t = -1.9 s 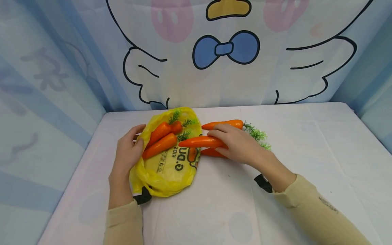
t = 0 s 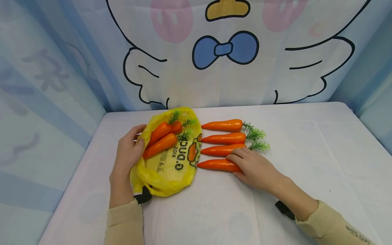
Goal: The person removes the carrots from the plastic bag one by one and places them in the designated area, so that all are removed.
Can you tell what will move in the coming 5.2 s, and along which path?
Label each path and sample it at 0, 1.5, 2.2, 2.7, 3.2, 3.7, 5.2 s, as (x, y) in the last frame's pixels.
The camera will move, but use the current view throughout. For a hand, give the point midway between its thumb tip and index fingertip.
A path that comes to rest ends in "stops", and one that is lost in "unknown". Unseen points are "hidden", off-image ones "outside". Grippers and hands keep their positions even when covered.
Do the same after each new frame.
right hand: (231, 165) (234, 164) (221, 155) (197, 149) (180, 146) (168, 144) (164, 141)

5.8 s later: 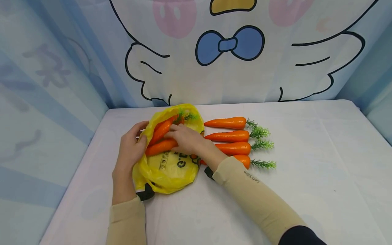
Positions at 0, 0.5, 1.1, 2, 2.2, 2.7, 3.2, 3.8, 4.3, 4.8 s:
orange toy carrot with green top: (163, 146) (163, 150) (164, 149) (180, 137) (190, 132) (219, 122) (246, 115) (266, 117) (278, 118) (282, 123)
orange toy carrot with green top: (162, 131) (161, 138) stops
right hand: (169, 144) (169, 148) (168, 147) (191, 136) (200, 132) (228, 122) (253, 116) (271, 119) (283, 119) (287, 123)

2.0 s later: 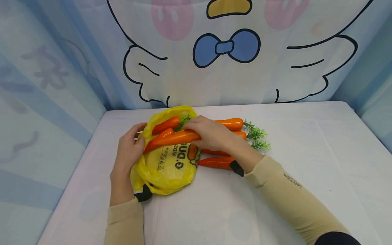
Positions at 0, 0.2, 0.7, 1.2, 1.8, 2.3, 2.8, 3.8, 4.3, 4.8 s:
orange toy carrot with green top: (178, 138) (188, 133) (217, 122) (242, 116) (262, 118) (275, 119) (278, 124) stops
right hand: (189, 137) (198, 133) (225, 123) (250, 118) (268, 120) (280, 120) (284, 124) (282, 126) (283, 125) (273, 117)

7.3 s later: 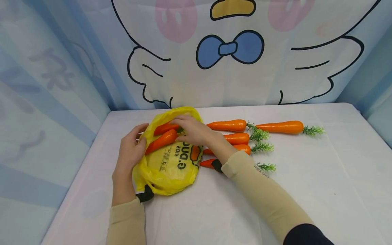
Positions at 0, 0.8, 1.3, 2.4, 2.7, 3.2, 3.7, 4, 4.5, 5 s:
orange toy carrot with green top: (162, 141) (161, 142) (162, 144) (166, 144) (171, 139) (185, 132) (210, 126) (229, 122) (259, 123) (279, 126)
right hand: (174, 132) (164, 141) (166, 143) (173, 141) (177, 137) (192, 130) (219, 126) (236, 123) (264, 124) (285, 127)

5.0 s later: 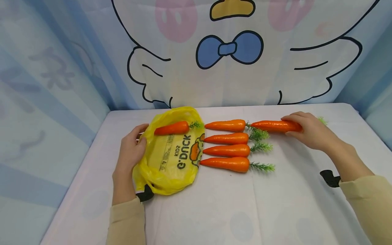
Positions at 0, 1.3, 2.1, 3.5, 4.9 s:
orange toy carrot with green top: (278, 126) (284, 140) stops
right hand: (284, 127) (287, 142) (286, 141) (241, 119) (182, 122)

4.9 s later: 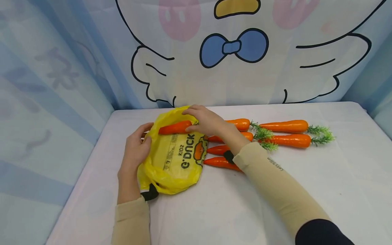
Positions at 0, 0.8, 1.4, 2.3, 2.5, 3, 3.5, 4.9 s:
orange toy carrot with green top: (176, 128) (175, 129) (176, 128) (176, 129) (178, 127) (188, 125) (207, 123) (262, 130)
right hand: (185, 122) (177, 128) (180, 129) (180, 129) (182, 128) (197, 125) (216, 125) (271, 134)

